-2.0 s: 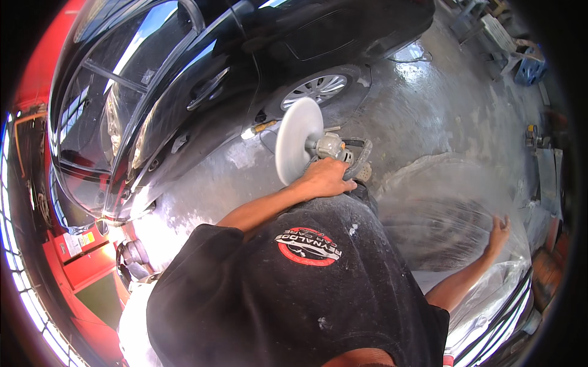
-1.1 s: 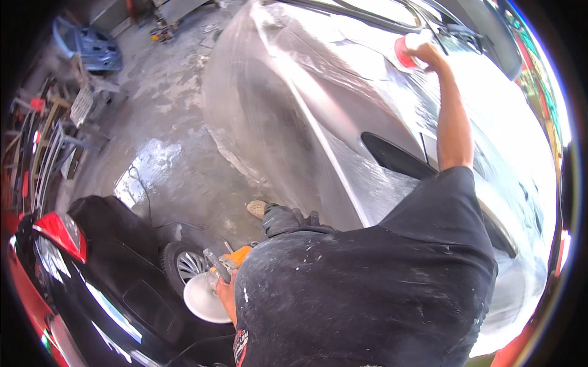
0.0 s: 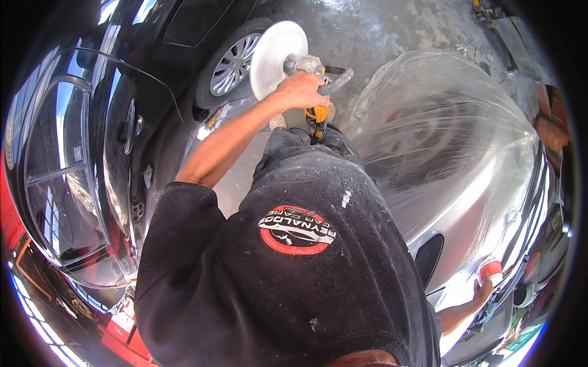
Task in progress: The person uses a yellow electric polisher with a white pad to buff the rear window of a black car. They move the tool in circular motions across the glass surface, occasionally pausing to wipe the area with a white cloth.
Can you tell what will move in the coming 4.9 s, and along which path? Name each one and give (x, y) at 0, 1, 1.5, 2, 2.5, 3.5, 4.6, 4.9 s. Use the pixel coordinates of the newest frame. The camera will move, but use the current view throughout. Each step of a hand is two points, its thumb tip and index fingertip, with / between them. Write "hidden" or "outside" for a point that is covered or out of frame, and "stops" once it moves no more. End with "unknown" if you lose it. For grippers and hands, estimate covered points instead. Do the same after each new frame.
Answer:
yellow electric polisher with white pad: (311, 84) (231, 143) (198, 204) (193, 224) (178, 231) (172, 242) (166, 256) (162, 252)
left hand: (324, 104)/(318, 94) (254, 146)/(249, 143) (197, 193)/(199, 195) (188, 228)/(191, 227) (176, 235)/(177, 233) (168, 241)/(173, 239) (164, 260)/(166, 260) (160, 255)/(163, 254)
right hand: (488, 273)/(486, 273) (490, 156)/(485, 158) (213, 59)/(231, 72) (35, 136)/(50, 132) unknown

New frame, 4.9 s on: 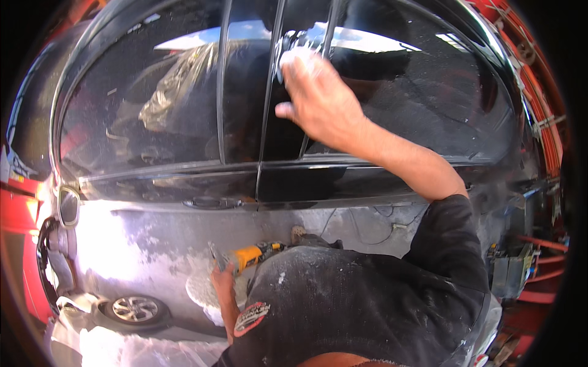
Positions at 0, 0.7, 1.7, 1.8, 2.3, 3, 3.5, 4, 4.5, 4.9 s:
yellow electric polisher with white pad: (239, 261) (219, 258) (188, 268) (186, 267) (184, 261) (187, 254) (215, 248) (246, 256) (250, 258) (252, 260)
left hand: (231, 262)/(230, 263) (217, 259)/(215, 258) (181, 267)/(182, 267) (180, 266)/(181, 267) (179, 261)/(180, 261) (185, 247)/(184, 246) (219, 236)/(217, 237) (237, 253)/(235, 255) (249, 242)/(246, 245) (244, 254)/(242, 258)
right hand: (281, 119)/(288, 73) (253, 63)/(268, 18) outside (167, 16)/outside (90, 70)/(104, 28) outside (517, 78)/(515, 75) (511, 64)/(510, 57) (517, 112)/(513, 121) (486, 90)/(497, 85)

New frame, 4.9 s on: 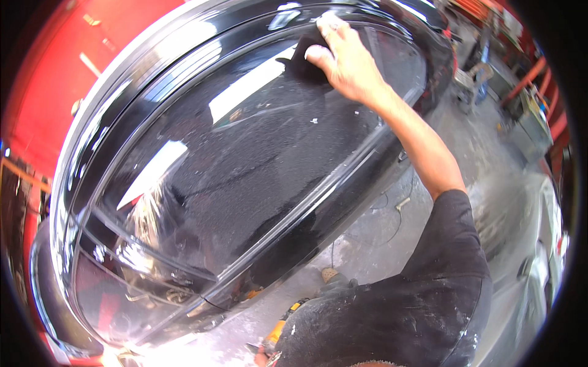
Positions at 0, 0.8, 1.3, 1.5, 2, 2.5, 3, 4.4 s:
yellow electric polisher with white pad: (274, 338) (268, 341) (260, 342) (261, 341) (263, 342) (257, 342) (257, 345) (226, 358)
left hand: (263, 338)/(265, 340) (262, 346)/(265, 350) (254, 347)/(253, 349) (255, 346)/(255, 347) (256, 347)/(257, 349) (253, 345)/(252, 346) (251, 346)/(254, 349) (217, 366)/(214, 362)
right hand: (307, 53)/(323, 23) (155, 255)/(110, 224) (164, 284)/(136, 250) (128, 267)/(99, 238) (230, 305)/(207, 278) (100, 237)/(78, 189) (78, 201)/(70, 159) (82, 240)/(82, 218)

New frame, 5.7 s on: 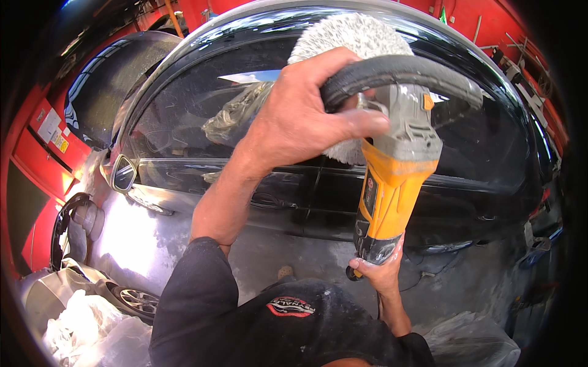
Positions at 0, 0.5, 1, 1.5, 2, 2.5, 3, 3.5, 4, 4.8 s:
yellow electric polisher with white pad: (393, 165) (228, 92) (237, 77) (317, 64) (403, 71) (475, 109) (499, 122) (380, 75) (209, 81) (339, 65)
left hand: (386, 122)/(368, 95) (160, 46)/(157, 58) (178, 19)/(178, 26) outside outside (465, 25)/(450, 19) (488, 41)/(484, 35) outside (154, 45)/(150, 58) outside
right hand: (349, 260)/(385, 218) (254, 191)/(284, 126) (251, 176)/(292, 111) (322, 182)/(369, 118) (389, 190)/(423, 140) (457, 190)/(469, 162) (494, 197)/(497, 170) (385, 184)/(408, 132) (232, 164)/(270, 110) (340, 176)/(372, 119)

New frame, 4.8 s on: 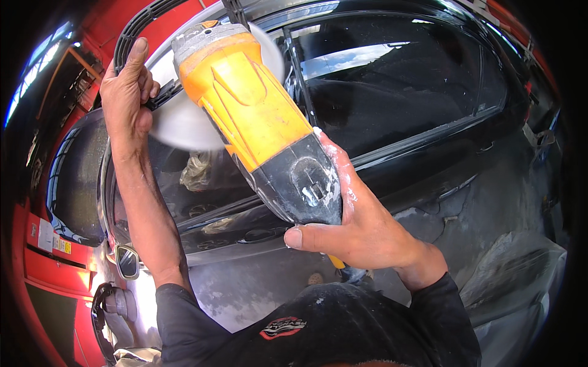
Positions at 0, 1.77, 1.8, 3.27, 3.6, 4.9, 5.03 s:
yellow electric polisher with white pad: (239, 101) (412, 21) (420, 23) (266, 24) (133, 120) (203, 33) (243, 7)
left hand: (145, 40)/(141, 56) outside outside (144, 5)/(144, 15) (78, 117)/(80, 128) (125, 11)/(122, 22) outside
right hand: (288, 240)/(310, 138) (430, 108)/(431, 74) (437, 106)/(436, 75) (322, 135)/(322, 58) (176, 187)/(188, 105) (234, 115)/(267, 64) (292, 87)/(308, 44)

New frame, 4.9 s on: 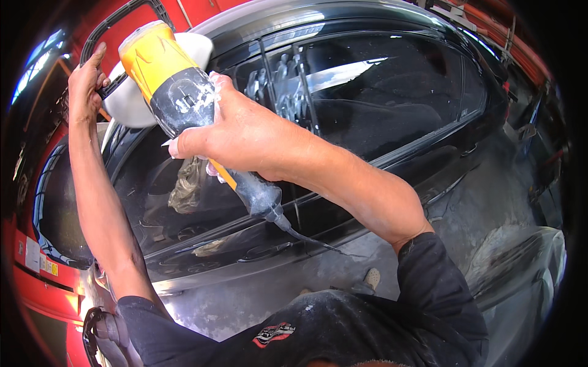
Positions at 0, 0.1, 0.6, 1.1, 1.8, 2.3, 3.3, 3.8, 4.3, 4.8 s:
yellow electric polisher with white pad: (164, 72) (195, 45) (339, 6) (421, 17) (332, 14) (190, 66) (395, 10) (447, 22) (470, 36) (484, 55)
left hand: (103, 46)/(101, 56) (126, 17)/(121, 29) outside outside outside (106, 46)/(103, 57) outside outside outside (459, 2)/(454, 4)
right hand: (176, 151)/(215, 99) (220, 123)/(250, 76) (388, 66)/(373, 42) (453, 67)/(439, 52) (384, 78)/(367, 47) (246, 137)/(241, 96) (453, 63)/(428, 46) (482, 69)/(469, 60) (495, 75)/(485, 70) (501, 85)/(494, 80)

